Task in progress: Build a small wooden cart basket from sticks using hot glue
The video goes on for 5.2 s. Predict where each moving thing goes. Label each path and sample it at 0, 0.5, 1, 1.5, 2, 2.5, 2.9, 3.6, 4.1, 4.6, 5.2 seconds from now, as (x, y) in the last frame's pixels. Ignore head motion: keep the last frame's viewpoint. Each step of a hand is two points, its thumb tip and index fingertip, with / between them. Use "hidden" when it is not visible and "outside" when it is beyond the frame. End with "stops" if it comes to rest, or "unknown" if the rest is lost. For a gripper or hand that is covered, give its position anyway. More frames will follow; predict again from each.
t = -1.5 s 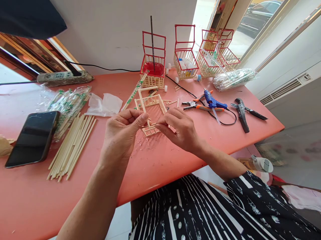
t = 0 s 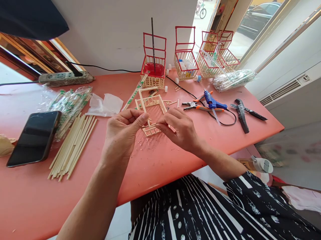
right hand: (154, 125)/(161, 129) (155, 124)/(158, 126) (156, 122)/(158, 124) (157, 121)/(159, 126) (154, 124)/(156, 123) (157, 121)/(159, 125) (157, 121)/(160, 126) (158, 120)/(159, 123) (159, 120)/(160, 125) (157, 121)/(158, 123) (157, 119)/(158, 122)

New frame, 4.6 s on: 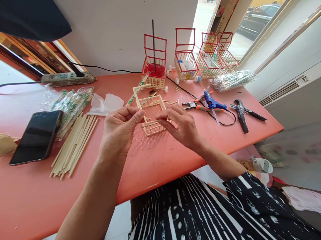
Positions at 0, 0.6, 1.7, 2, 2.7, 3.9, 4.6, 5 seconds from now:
U-shaped wooden stick frame: (139, 105) (141, 106) (134, 102) (134, 101) (138, 103) stops
left hand: (148, 111)/(141, 114) (148, 111)/(143, 114) (142, 106)/(139, 109) (143, 106)/(140, 111) (148, 109)/(142, 112) (145, 107)/(140, 110) (146, 107)/(141, 111) (148, 109)/(142, 111)
right hand: (157, 120)/(158, 122) (157, 118)/(158, 122) (150, 116)/(153, 119) (151, 116)/(154, 121) stops

